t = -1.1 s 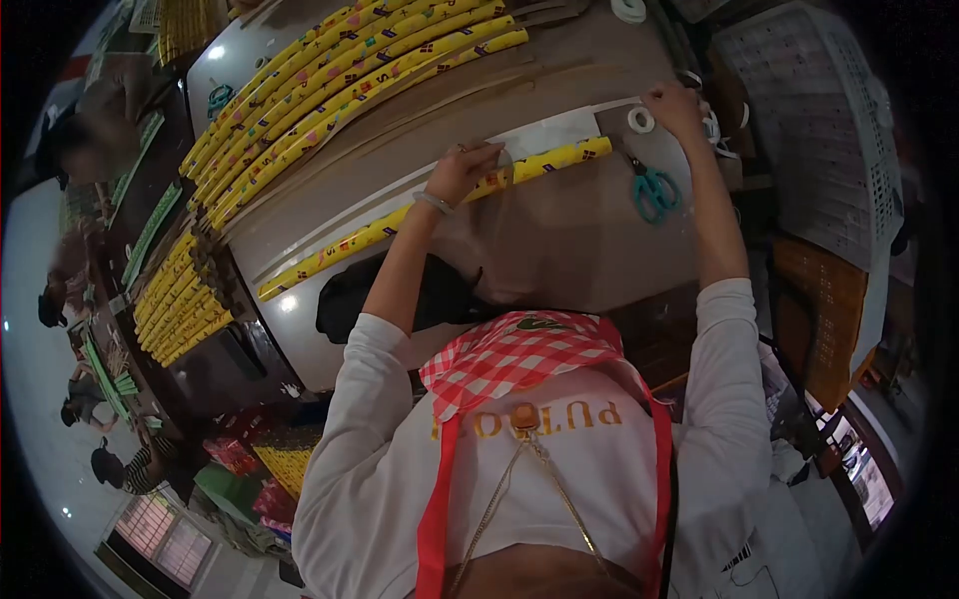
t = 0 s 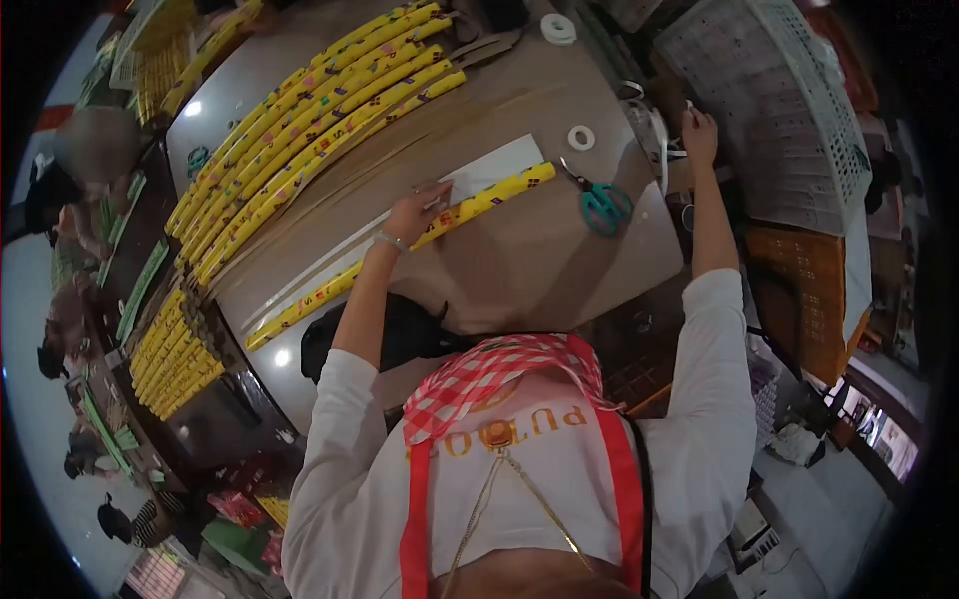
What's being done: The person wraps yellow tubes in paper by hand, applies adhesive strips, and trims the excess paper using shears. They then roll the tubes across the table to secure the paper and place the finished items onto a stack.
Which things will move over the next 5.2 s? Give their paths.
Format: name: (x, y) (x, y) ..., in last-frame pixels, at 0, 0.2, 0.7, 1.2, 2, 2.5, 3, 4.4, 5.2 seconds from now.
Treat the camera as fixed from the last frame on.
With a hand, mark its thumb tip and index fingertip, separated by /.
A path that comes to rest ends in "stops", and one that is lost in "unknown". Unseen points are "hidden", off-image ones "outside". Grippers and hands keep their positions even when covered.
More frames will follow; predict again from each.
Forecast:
yellow paper-wrapped tube: (408, 240) (408, 240) (408, 240) (408, 240) (408, 240) (408, 240) (408, 240) (375, 235) (381, 237)
thin brown strip: (375, 240) (367, 245) (366, 240) (375, 237) (377, 239) (377, 239) (377, 236) (360, 222) (368, 227)
left hand: (442, 206)/(451, 183) (442, 206)/(449, 186) (442, 205)/(446, 180) (440, 202)/(446, 181) (441, 202)/(449, 182) (443, 202)/(453, 184) (442, 199)/(455, 180) (407, 194)/(420, 186) (297, 393)/(297, 385)
right hand: (684, 113)/(690, 108) (586, 153)/(584, 129) (486, 178)/(490, 170) (528, 146)/(536, 139) (525, 145)/(539, 130) (527, 146)/(538, 129) (542, 137)/(549, 125) (500, 202)/(493, 188) (598, 204)/(610, 187)

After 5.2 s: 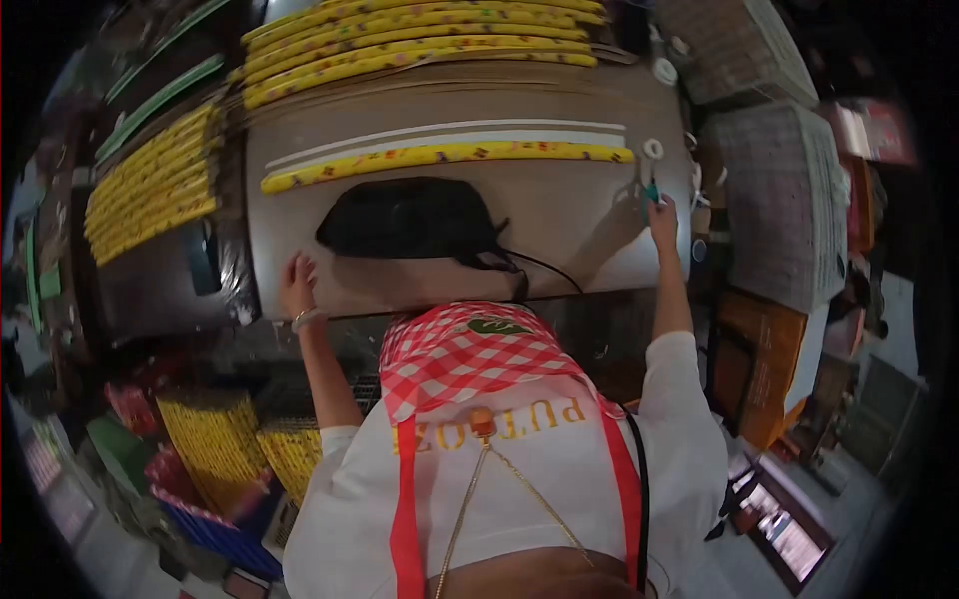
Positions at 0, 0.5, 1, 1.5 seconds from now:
teal-handled scissors: (650, 193) (340, 115) (253, 134) (249, 149)
left hand: (299, 256)/(298, 251) (254, 209)/(257, 206) (279, 188)/(273, 168) (289, 192)/(285, 170)
right hand: (648, 201)/(658, 194) (343, 134)/(342, 107) (256, 123)/(249, 131) (248, 131)/(249, 144)

